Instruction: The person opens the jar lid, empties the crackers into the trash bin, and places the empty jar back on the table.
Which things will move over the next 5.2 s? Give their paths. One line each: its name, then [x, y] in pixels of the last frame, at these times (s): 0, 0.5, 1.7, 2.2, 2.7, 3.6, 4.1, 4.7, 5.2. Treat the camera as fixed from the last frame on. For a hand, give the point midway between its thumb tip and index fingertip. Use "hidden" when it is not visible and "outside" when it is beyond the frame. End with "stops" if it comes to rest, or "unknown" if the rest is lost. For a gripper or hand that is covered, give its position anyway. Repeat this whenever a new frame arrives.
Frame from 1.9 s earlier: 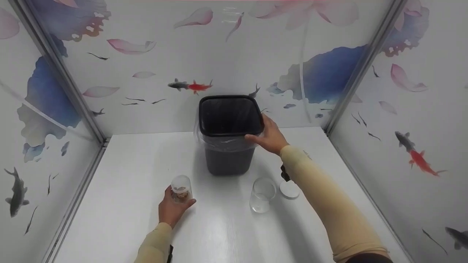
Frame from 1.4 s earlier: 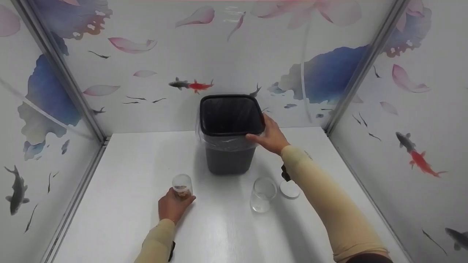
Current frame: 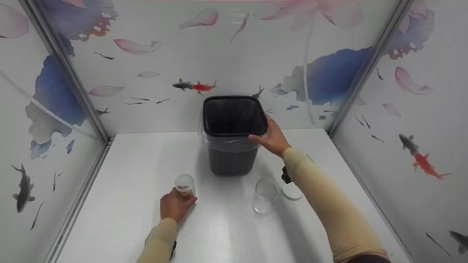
right hand: [261, 126] [270, 127] [187, 183] [184, 181] [184, 183] [183, 180] [184, 182] stops

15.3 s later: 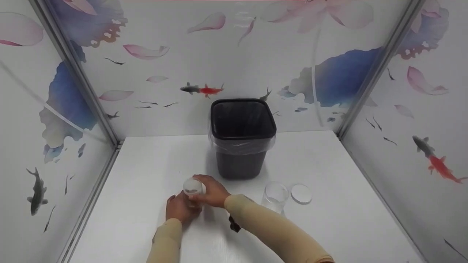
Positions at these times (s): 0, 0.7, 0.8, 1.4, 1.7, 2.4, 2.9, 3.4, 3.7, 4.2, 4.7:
clear round jar lid: [192, 186] [193, 186] [192, 186] [193, 186] [192, 186] [193, 186] [192, 184] [218, 186] [227, 200] stops
right hand: [196, 187] [194, 186] [195, 186] [196, 186] [196, 186] [194, 186] [195, 184] [219, 186] [230, 196] [233, 199] [234, 200]

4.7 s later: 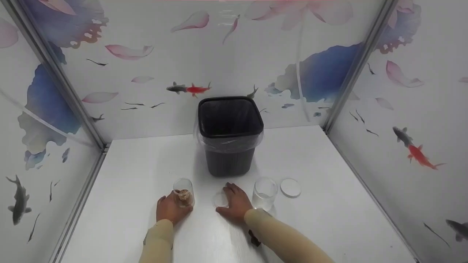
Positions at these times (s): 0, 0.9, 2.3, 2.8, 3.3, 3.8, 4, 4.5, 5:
clear plastic jar: [184, 194] [183, 193] [179, 183] [175, 140] [198, 121] [203, 121] [205, 121] [210, 120] [212, 121]
bunch of crackers: [183, 196] [183, 196] [178, 187] [172, 146] [190, 125] [197, 123] [200, 122] [211, 125] [214, 126]
left hand: [190, 200] [190, 199] [187, 191] [181, 148] [191, 124] [195, 120] [198, 119] [204, 117] [206, 115]
right hand: [225, 197] [220, 175] [256, 125] stops

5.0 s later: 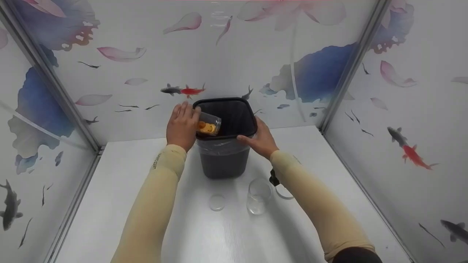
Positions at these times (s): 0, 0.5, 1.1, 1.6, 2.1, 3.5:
clear plastic jar: [205, 123] [206, 122] [208, 123] [208, 124] [208, 127] [168, 159]
left hand: [199, 117] [202, 116] [204, 116] [207, 117] [208, 117] [177, 162]

